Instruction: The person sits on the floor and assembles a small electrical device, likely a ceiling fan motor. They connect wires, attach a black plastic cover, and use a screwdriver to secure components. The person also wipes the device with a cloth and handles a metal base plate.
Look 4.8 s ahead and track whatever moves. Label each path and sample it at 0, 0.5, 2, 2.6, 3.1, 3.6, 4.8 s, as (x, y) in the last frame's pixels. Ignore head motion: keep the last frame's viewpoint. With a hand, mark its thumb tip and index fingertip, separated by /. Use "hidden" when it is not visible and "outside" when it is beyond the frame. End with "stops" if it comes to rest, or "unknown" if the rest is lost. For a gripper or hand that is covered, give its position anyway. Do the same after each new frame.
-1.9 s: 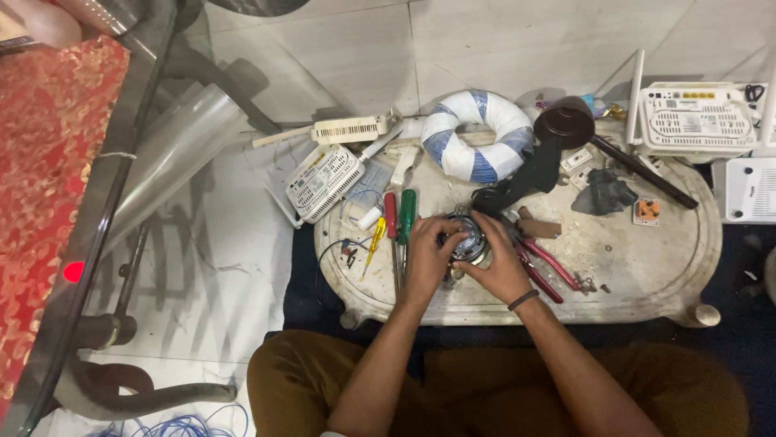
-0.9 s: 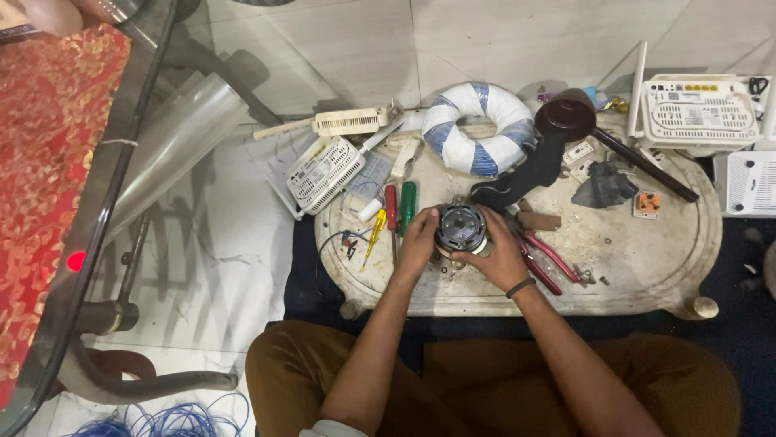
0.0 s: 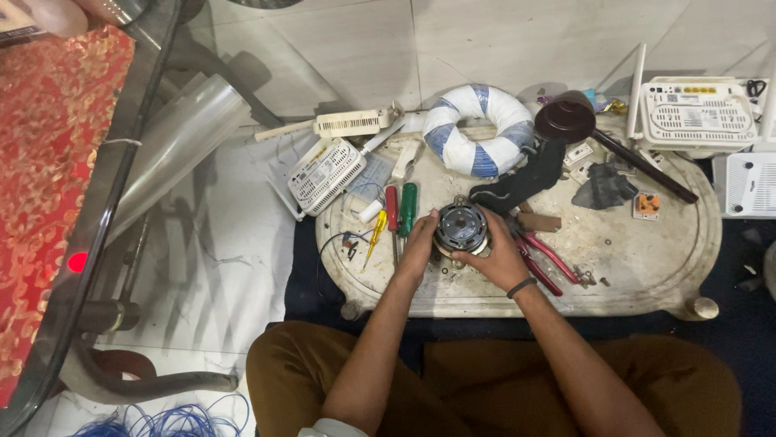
small black electric motor: (462, 229) (463, 227) (458, 228) (461, 229) (461, 230) (453, 224) (441, 171)
left hand: (433, 213)/(442, 219) (440, 217)/(443, 201) (442, 221)/(455, 220) (458, 257)/(436, 193) (463, 260)/(435, 194) (448, 236)/(422, 189) (417, 206)/(414, 185)
right hand: (452, 258)/(476, 204) (455, 256)/(479, 203) (474, 231)/(482, 213) (479, 259)/(484, 199) (482, 257)/(485, 199) (472, 245)/(475, 204) (441, 201)/(463, 164)

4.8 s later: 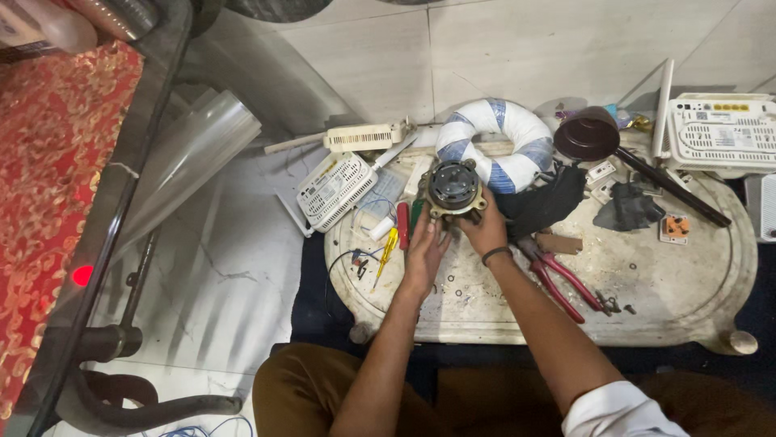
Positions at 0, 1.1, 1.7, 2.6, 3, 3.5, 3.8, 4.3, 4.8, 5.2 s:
left hand: (430, 226)/(426, 203) (487, 251)/(477, 225) (532, 253)/(524, 228) (762, 284)/(754, 245) outside outside outside outside outside outside
right hand: (453, 219)/(476, 182) (528, 215)/(554, 178) (573, 216)/(602, 179) outside outside outside outside outside outside outside

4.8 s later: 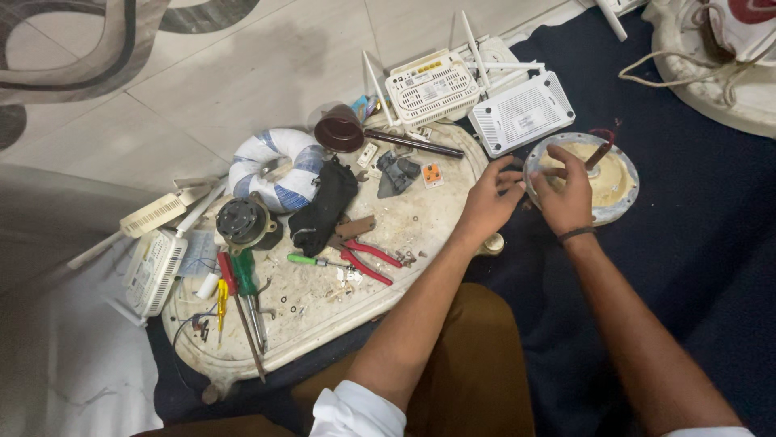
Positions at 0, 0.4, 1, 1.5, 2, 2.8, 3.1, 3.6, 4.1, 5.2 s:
round ceiling fan motor with shaft: (587, 177) (587, 177) (587, 177) (576, 182) (544, 187) (336, 249) (320, 273) (320, 274) (317, 274) (335, 270)
left hand: (522, 185)/(510, 160) (532, 186)/(519, 158) (544, 191)/(530, 165) (527, 187)/(515, 162) (495, 192)/(485, 170) (285, 251)/(278, 241) (261, 277)/(257, 267) (250, 272)/(258, 263) (301, 271)/(298, 260) (276, 269)/(276, 254)
right hand: (533, 176)/(551, 147) (548, 175)/(568, 150) (560, 170)/(613, 146) (579, 168)/(579, 165) (541, 170)/(541, 163) (301, 246)/(303, 238) (282, 268)/(282, 260) (298, 257)/(293, 245) (363, 241)/(355, 231) (345, 239)/(349, 229)

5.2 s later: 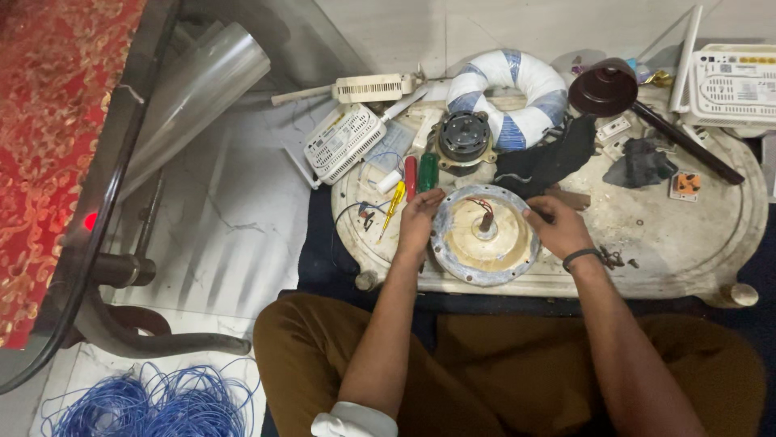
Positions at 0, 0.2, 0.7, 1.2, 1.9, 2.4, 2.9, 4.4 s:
round ceiling fan motor with shaft: (485, 234) (485, 235) (488, 235) (486, 233) (483, 233) (483, 228) (478, 228) (467, 212)
red-handled pliers: (570, 240) (570, 240) (570, 240) (570, 240) (570, 240) (552, 221) (548, 220) (561, 207)
left hand: (435, 207)/(440, 191) (434, 212)/(438, 195) (445, 217)/(441, 202) (450, 213)/(441, 196) (408, 207)/(415, 195) (483, 228)/(491, 198) (487, 212)/(486, 214) (418, 188)/(429, 192)
right hand: (526, 213)/(531, 203) (524, 213)/(528, 204) (521, 210)/(525, 206) (526, 213)/(529, 215) (536, 209)/(539, 199) (546, 233)/(571, 214) (540, 242)/(570, 217) (543, 221)/(538, 209)

